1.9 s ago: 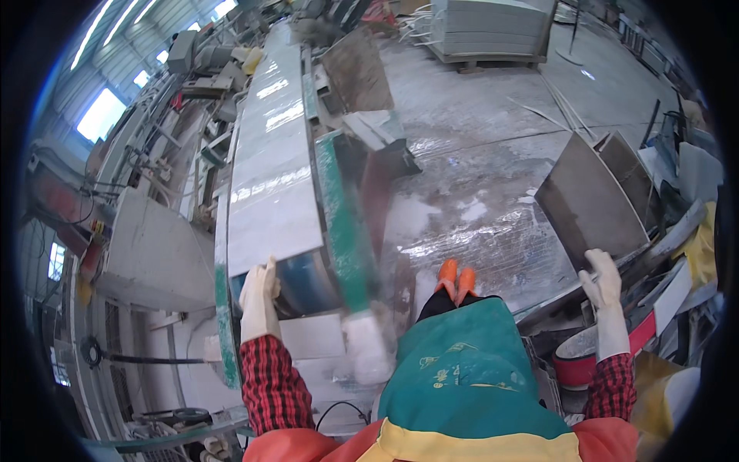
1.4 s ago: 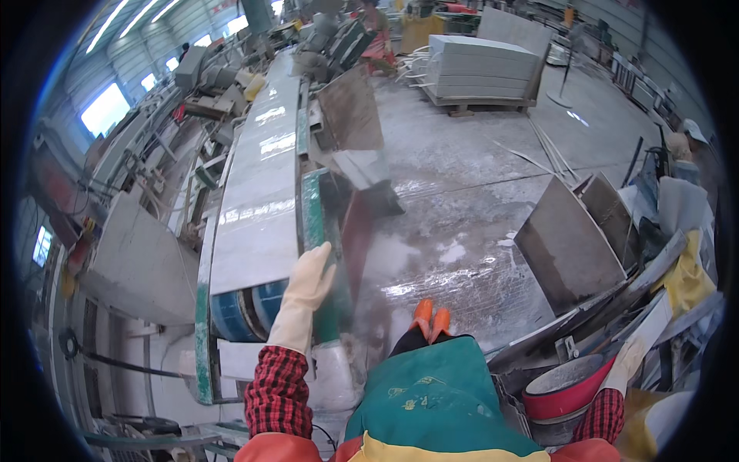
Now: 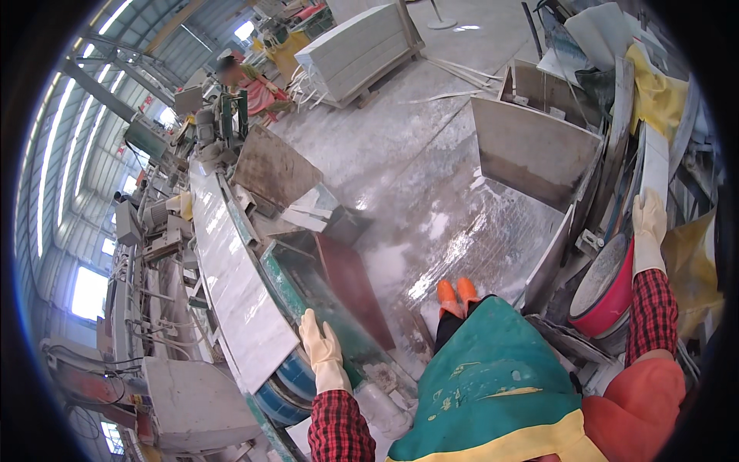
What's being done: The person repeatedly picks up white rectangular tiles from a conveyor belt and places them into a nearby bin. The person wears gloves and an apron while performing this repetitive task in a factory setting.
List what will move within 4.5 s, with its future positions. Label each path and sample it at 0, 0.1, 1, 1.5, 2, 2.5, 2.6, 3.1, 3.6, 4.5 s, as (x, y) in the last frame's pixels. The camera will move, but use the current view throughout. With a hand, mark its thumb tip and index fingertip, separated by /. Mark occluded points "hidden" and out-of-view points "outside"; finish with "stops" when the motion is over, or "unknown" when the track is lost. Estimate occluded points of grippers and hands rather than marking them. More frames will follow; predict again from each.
white rectangular tile: (655, 171) (655, 171) (655, 171) (655, 171) (655, 171) (655, 171) (655, 171) (651, 192) (649, 187) (284, 373)
left hand: (323, 325)/(310, 311) (323, 325)/(310, 311) (325, 324)/(312, 312) (328, 323)/(313, 310) (327, 324)/(312, 311) (325, 324)/(311, 312) (324, 325)/(310, 313) (330, 324)/(313, 313) (327, 322)/(313, 313) (283, 386)/(281, 378)
right hand: (641, 197)/(650, 188) (641, 198)/(649, 189) (635, 210)/(647, 200) (636, 226)/(646, 212) (640, 211)/(649, 196) (641, 197)/(649, 183) (640, 195)/(648, 181) (636, 229)/(658, 213) (654, 184)/(652, 186) (345, 344)/(311, 328)

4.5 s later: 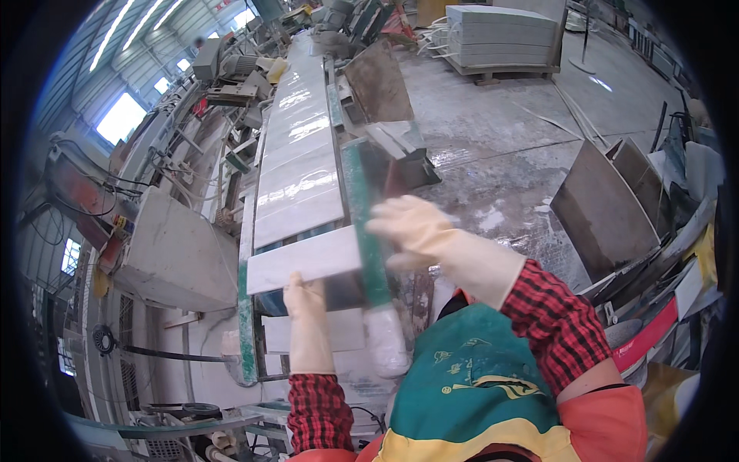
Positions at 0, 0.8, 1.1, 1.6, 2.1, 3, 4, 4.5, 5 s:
white rectangular tile: (304, 259) (302, 245) (304, 241) (302, 241) (303, 226) stops
left hand: (295, 270)/(296, 263) (290, 251)/(299, 248) (293, 247)/(301, 254) (301, 245)/(305, 244) (395, 231)/(390, 212) (374, 230)/(366, 211) (379, 231)/(367, 210) stops
right hand: (400, 259)/(379, 225) (586, 269)/(592, 249) (583, 277)/(589, 257) (627, 272)/(636, 256) (668, 304)/(674, 306) (669, 308)/(678, 309) (665, 311)/(673, 312) (663, 314)/(672, 314) (661, 316)/(670, 316)

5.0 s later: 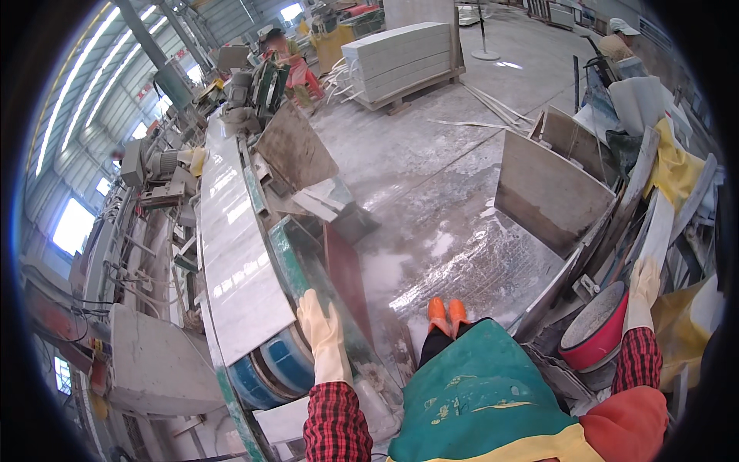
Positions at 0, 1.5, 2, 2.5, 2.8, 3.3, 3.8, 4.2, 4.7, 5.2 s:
white rectangular tile: (656, 236) (656, 236) (656, 236) (656, 236) (649, 248) (651, 232) (410, 240) (275, 358) (262, 347) (260, 342)
left hand: (329, 305)/(312, 292) (329, 305)/(314, 292) (330, 304)/(313, 290) (331, 304)/(313, 290) (330, 305)/(313, 292) (332, 305)/(318, 293) (371, 305)/(379, 289) (282, 367)/(278, 353) (267, 353)/(264, 349) (263, 344)/(267, 343)
right hand: (640, 263)/(650, 257) (631, 277)/(644, 268) (629, 283)/(641, 271) (627, 288)/(639, 275) (623, 292)/(645, 277) (651, 261)/(655, 253) (467, 290)/(444, 246) (341, 359)/(315, 342) (490, 277)/(484, 255) (485, 292)/(479, 272)

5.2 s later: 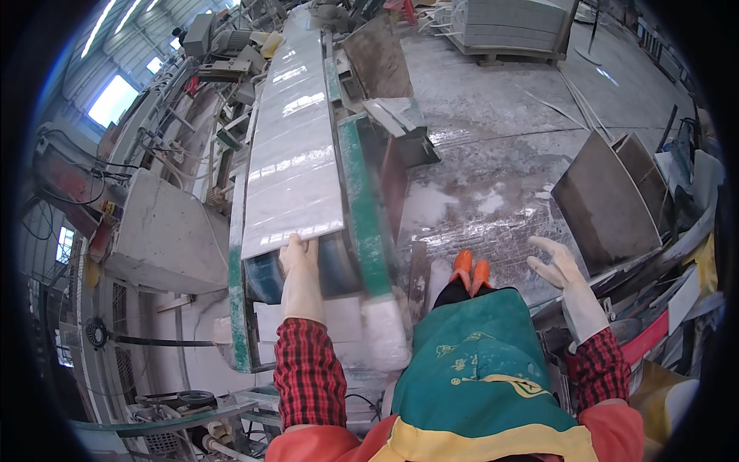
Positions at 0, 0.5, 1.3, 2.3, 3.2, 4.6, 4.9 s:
white rectangular tile: (293, 230) (294, 229) (290, 228) (291, 223) (292, 215) (291, 213) (292, 205)
white rectangular tile: (682, 300) (682, 300) (682, 300) (682, 300) (682, 300) (684, 299) (605, 184)
left hand: (291, 234)/(295, 234) (298, 234)/(309, 245) (317, 227)/(328, 233) (322, 223)/(319, 232) (304, 217)/(310, 222) (312, 214)/(322, 217) (359, 211)/(374, 209)
right hand: (531, 262)/(532, 241) (538, 259)/(539, 239) (659, 304)/(668, 296) (654, 319)/(664, 316) (660, 308)/(669, 313) (685, 295)/(684, 295) (611, 242)/(613, 207)

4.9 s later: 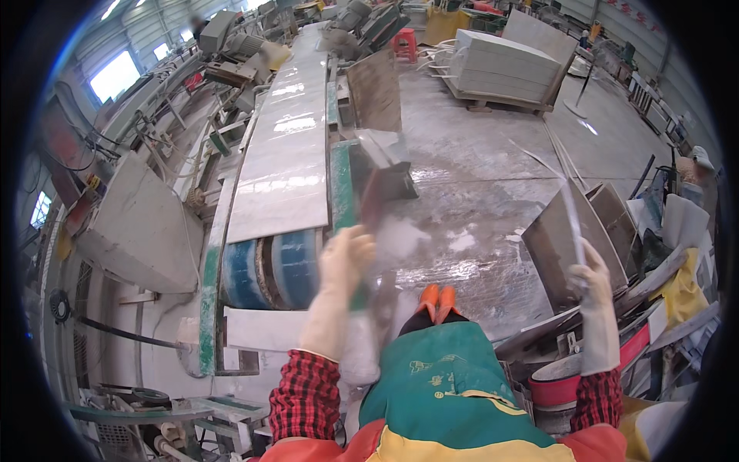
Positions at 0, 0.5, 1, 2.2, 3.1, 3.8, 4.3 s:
white rectangular tile: (574, 223) (302, 251) (272, 255) (275, 243) (288, 229) stops
left hand: (344, 228)/(357, 229) (293, 266)/(294, 256) (263, 264)/(267, 259) (264, 251)/(268, 257) (344, 248)/(340, 229) (352, 244)/(344, 222) (346, 243)/(341, 221)
right hand: (576, 275)/(580, 245) (379, 278)/(357, 246) (522, 265)/(527, 239) (545, 290)/(552, 271) (634, 336)/(642, 336) (635, 335)/(637, 341) (633, 334)/(642, 337)

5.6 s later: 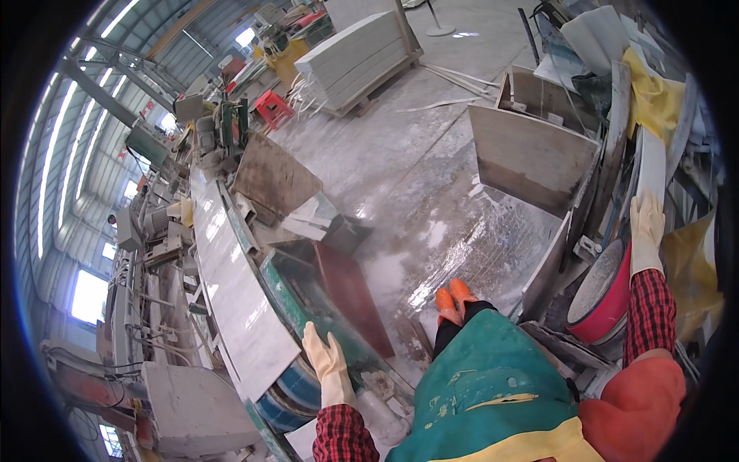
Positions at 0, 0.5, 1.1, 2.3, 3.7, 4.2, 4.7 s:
white rectangular tile: (651, 171) (651, 171) (651, 171) (651, 171) (652, 172) (431, 211) (279, 386)
right hand: (637, 200)/(648, 189) (637, 203)/(648, 195) (635, 209)/(645, 200) (632, 224)/(643, 211) (648, 203)/(650, 195) (479, 259)/(457, 216) (342, 360)/(309, 347)

